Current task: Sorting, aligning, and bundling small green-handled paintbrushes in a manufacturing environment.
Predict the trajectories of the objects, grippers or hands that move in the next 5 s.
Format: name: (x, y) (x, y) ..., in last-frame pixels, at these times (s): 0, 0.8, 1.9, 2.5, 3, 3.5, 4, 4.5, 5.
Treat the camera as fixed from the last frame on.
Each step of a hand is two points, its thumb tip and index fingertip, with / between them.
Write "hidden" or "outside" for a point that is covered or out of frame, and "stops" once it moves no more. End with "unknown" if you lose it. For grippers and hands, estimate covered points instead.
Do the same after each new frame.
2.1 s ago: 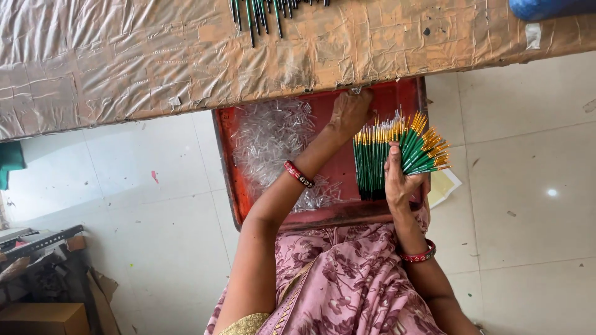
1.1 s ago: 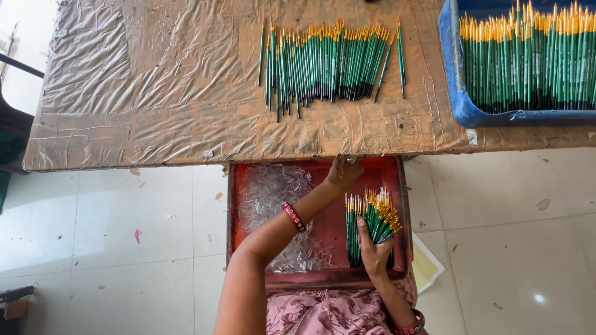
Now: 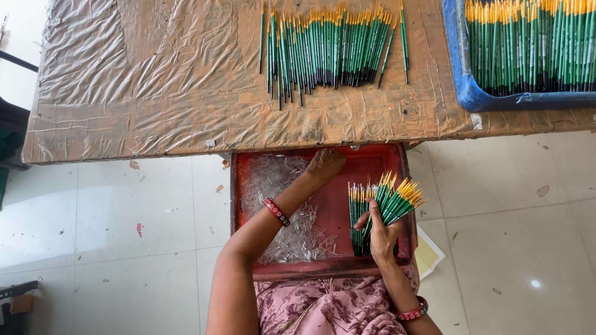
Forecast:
bunch of green paintbrushes: (395, 205) (398, 210) (381, 219) (391, 215) (375, 219) (386, 210) (391, 219) (389, 209) (391, 217)
green paintbrush: hidden hidden (356, 205) (340, 225) (340, 225) hidden hidden hidden hidden
green paintbrush: hidden hidden hidden hidden hidden hidden (358, 211) (347, 224) (334, 224)
left hand: (333, 165)/(333, 165) (343, 233)/(339, 225) (348, 186)/(352, 183) (345, 185)/(352, 181) (346, 189)/(350, 187) (346, 193)/(349, 188) (342, 184)/(351, 182) (344, 197)/(342, 187) (341, 182)/(350, 179)
right hand: (374, 203)/(367, 202) (379, 207)/(375, 206) (359, 216)/(363, 215) (362, 221)/(363, 217) (358, 219)/(358, 217) (363, 214)/(363, 205) (360, 225)/(365, 219) (368, 209)/(371, 203) (361, 224)/(366, 218)

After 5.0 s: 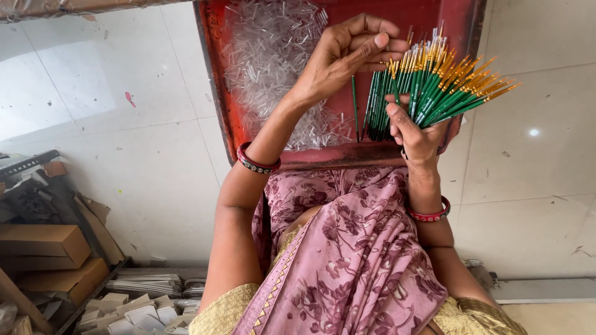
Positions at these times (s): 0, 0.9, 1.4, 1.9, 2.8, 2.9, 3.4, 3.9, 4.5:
bunch of green paintbrushes: (442, 97) (365, 95) (417, 75) (439, 73) (405, 87) (413, 86) (444, 92) (403, 75) (442, 91)
green paintbrush: hidden hidden hidden (405, 70) (393, 74) (371, 101) (349, 107) stops
green paintbrush: hidden hidden hidden hidden hidden hidden (396, 81) (363, 88) (362, 107)
left hand: (380, 39)/(395, 32) (320, 51)/(321, 35) (317, 40)/(319, 46) (354, 48)/(353, 43) (384, 46)/(389, 36) (377, 49)/(380, 32) (379, 31)/(397, 24) (371, 41)/(373, 23) (379, 33)/(397, 23)
right hand: (394, 106)/(403, 97) (360, 103)/(362, 96) (392, 86)/(384, 80) (403, 84)/(391, 82) (392, 91)/(393, 89) (392, 84)/(398, 83) (396, 100)/(397, 95) (385, 85)/(391, 76) (393, 105)/(407, 94)

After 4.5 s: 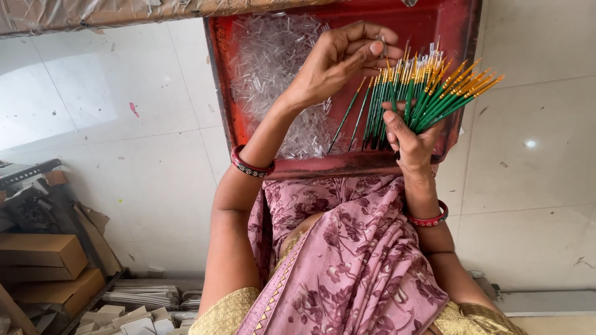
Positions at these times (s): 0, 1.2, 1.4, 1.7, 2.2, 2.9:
bunch of green paintbrushes: (438, 100) (441, 100) (434, 98) (424, 96) (437, 97) (397, 101)
green paintbrush: hidden hidden hidden (406, 75) (394, 90) (373, 92)
left hand: (375, 47)/(392, 37) (378, 48)/(395, 42) (384, 62)/(391, 56) (372, 65)/(374, 50) (379, 49)/(395, 40) (374, 60)/(366, 62)
right hand: (391, 114)/(404, 104) (390, 111)/(394, 108) (391, 106)/(387, 105) (390, 96)/(393, 89) (395, 107)/(391, 107) (383, 103)/(379, 99)

